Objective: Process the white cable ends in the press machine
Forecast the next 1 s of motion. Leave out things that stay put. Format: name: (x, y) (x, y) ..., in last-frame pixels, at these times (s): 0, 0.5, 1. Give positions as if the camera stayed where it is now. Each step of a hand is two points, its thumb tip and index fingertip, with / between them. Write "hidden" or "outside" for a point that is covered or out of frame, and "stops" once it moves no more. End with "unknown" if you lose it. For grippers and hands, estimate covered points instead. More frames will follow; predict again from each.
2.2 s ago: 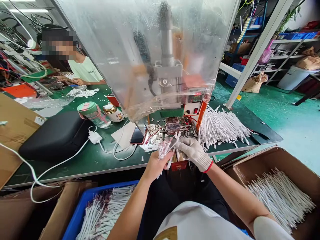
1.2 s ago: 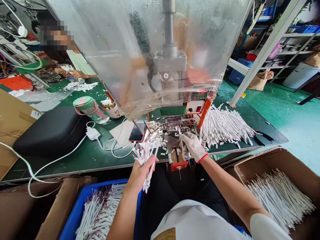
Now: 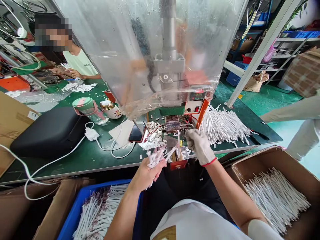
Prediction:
bunch of white cables: (155, 161) (150, 163) (161, 174)
left hand: (164, 160)/(163, 168) (164, 158)/(160, 163) (176, 180)/(173, 186)
right hand: (185, 132)/(188, 138) (177, 139)/(181, 147) (174, 169)/(179, 172)

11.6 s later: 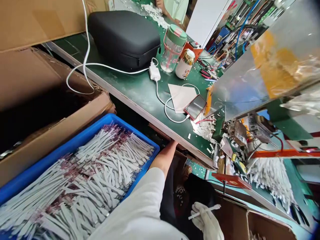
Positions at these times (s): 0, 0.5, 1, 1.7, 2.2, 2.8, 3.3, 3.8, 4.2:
short white cable: (205, 211) hidden hidden (197, 225) (199, 233) (194, 236) (191, 233) (191, 233) (191, 225)
small solder wire spool: hidden hidden (168, 162) (165, 171) (165, 169) stops

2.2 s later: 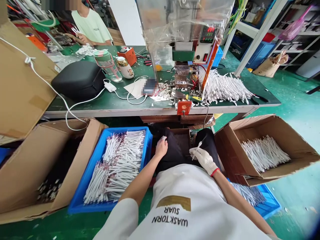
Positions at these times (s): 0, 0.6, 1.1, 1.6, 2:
short white cable: (197, 151) (193, 153) stops
right hand: (193, 152)/(192, 151) (190, 153)/(190, 151) (186, 153)/(185, 153) (188, 153)/(189, 152) (194, 153)/(193, 152)

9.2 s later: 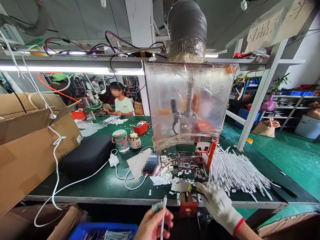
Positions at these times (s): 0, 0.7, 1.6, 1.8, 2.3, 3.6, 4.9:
short white cable: hidden (189, 201) (188, 192) (192, 189) (198, 183) (188, 184) hidden
scraper with yellow-green handle: (191, 188) (198, 181) stops
small solder wire spool: hidden (180, 179) (180, 203) (187, 197) (194, 197) (158, 199) hidden
right hand: (205, 194)/(196, 184) (188, 188)/(188, 198) (184, 178)/(187, 189) (189, 182)/(193, 191) (201, 186)/(201, 193) (186, 172)/(185, 181) (244, 156)/(245, 158)

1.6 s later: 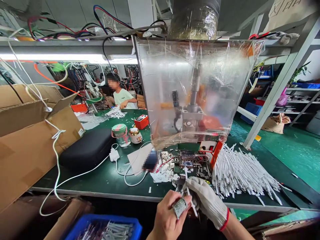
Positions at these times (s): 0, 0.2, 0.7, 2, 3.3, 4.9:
short white cable: (190, 195) (194, 192) (201, 186) (190, 184) hidden hidden
small solder wire spool: (180, 207) (188, 202) (196, 203) (158, 199) hidden (175, 192)
left hand: (185, 204)/(191, 197) (192, 201)/(200, 199) (204, 204)/(207, 207) (167, 198)/(169, 202) (194, 172)/(191, 181) (182, 197)/(178, 208)
right hand: (186, 180)/(189, 191) (191, 185)/(195, 193) (204, 190)/(204, 196) (187, 171)/(186, 181) (253, 156)/(253, 158) (193, 197)/(198, 202)

